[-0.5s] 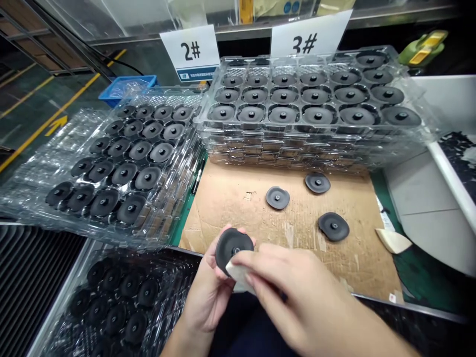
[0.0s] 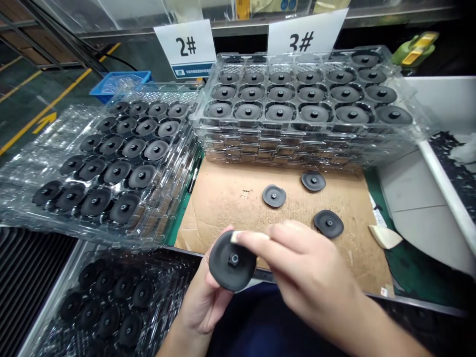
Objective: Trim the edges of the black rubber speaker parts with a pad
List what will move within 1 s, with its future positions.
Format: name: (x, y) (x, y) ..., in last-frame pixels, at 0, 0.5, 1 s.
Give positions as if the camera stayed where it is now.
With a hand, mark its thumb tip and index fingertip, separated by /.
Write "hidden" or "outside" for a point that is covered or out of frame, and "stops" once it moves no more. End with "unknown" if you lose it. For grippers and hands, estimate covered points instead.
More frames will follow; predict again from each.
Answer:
black rubber speaker part: (233, 261) (231, 266) (259, 260)
cream wedge-shaped pad: (239, 238) (252, 234) (257, 235)
left hand: (227, 265)/(228, 233) (209, 261)/(234, 237) (268, 284)/(225, 240)
right hand: (266, 254)/(242, 248) (267, 235)/(258, 219) (278, 247)/(289, 269)

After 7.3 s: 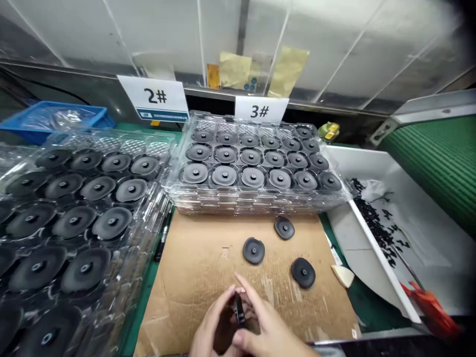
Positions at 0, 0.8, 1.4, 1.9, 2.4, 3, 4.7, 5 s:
cream wedge-shaped pad: hidden (237, 303) (247, 273) (293, 269) (301, 260) (309, 252) (270, 259) (258, 253)
black rubber speaker part: (239, 310) (210, 258) (248, 272) (267, 275) (288, 320) (294, 297) (248, 260) (255, 250)
left hand: (242, 329)/(229, 286) (196, 263)/(194, 242) (250, 272)/(241, 247) (265, 277)/(256, 250) (276, 284)/(281, 274) (297, 288)/(300, 272) (239, 268)/(239, 240) (248, 263)/(240, 240)
right hand: (235, 343)/(233, 273) (242, 296)/(232, 287) (264, 285)/(245, 266) (299, 278)/(280, 264) (298, 291)/(275, 292) (317, 264)/(303, 252) (274, 254)/(266, 245) (284, 265)/(266, 246)

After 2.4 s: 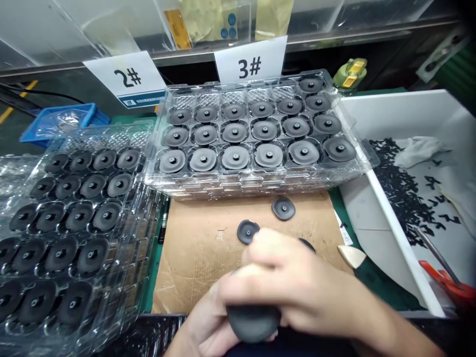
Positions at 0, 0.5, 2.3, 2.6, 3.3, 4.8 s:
cream wedge-shaped pad: (269, 257) (282, 247) (256, 245) (205, 255) (231, 267) (193, 281)
black rubber speaker part: (253, 315) (256, 296) (215, 254) (225, 242) (215, 264) (206, 255)
left hand: (246, 277)/(256, 266) (258, 288)/(274, 266) (196, 266)/(214, 231) (210, 259)/(213, 231) (207, 267)/(207, 230) (203, 259)/(200, 231)
right hand: (249, 297)/(223, 296) (291, 260)/(274, 248) (260, 240)/(252, 231) (236, 268)/(214, 247) (253, 279)/(229, 259) (211, 286)/(184, 270)

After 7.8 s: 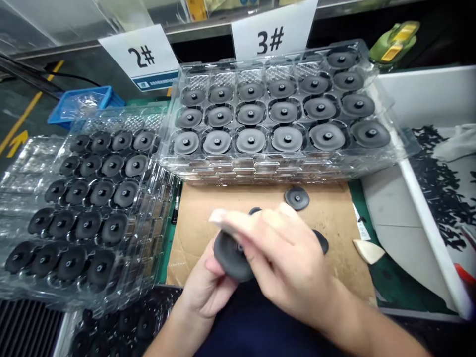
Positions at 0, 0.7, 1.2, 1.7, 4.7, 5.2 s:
cream wedge-shaped pad: (222, 219) (239, 256) (250, 211) (252, 205) (254, 275) (191, 345)
black rubber speaker part: (235, 252) (238, 238) (252, 242) hidden outside (224, 342)
left hand: (223, 257)/(236, 227) (240, 244)/(234, 213) (239, 247)/(240, 214) unknown
right hand: (255, 253)/(229, 230) (253, 263)/(227, 248) (276, 248)/(251, 232) (272, 221)/(249, 210) (264, 273)/(251, 261) outside/(202, 348)

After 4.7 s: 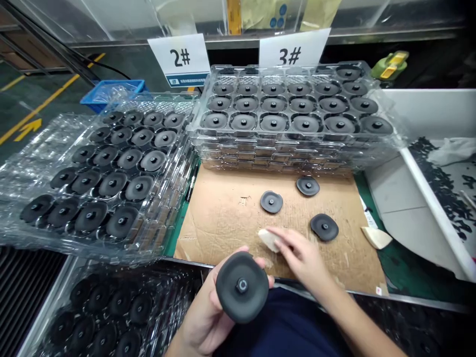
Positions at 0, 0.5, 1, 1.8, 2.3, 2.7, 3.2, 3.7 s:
cream wedge-shaped pad: (269, 239) (227, 257) (234, 286) (249, 276) (259, 261) (231, 230) stops
black rubber speaker part: (242, 287) (249, 276) (255, 263) (258, 259) (241, 265) (206, 272) (217, 264) (212, 280)
left hand: (237, 291)/(247, 252) (249, 272)/(255, 245) (249, 272)/(256, 247) (253, 263)/(251, 234) (226, 269)/(235, 236) (184, 275)/(212, 245) (211, 285)/(173, 234) (222, 303)/(204, 248)
right hand: (278, 239)/(266, 229) (267, 268)/(237, 261) (273, 279)/(242, 272) (277, 293)/(255, 268) (281, 277)/(254, 263) (239, 224)/(228, 219) (242, 250)/(231, 245) (214, 288)/(218, 282)

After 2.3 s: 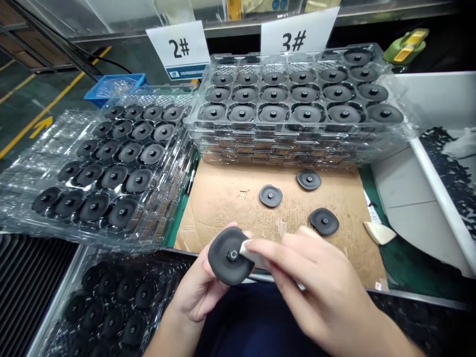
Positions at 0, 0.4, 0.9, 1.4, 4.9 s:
cream wedge-shaped pad: (251, 253) (229, 224) stops
black rubber speaker part: (232, 256) (206, 262) (217, 256) (212, 270) (178, 99)
left hand: (218, 259)/(229, 229) (177, 263)/(206, 237) (205, 274)/(168, 225) (216, 291)/(198, 240) unknown
right hand: (270, 268)/(244, 254) (236, 218)/(225, 213) (239, 242)/(228, 238) (207, 277)/(211, 272) unknown

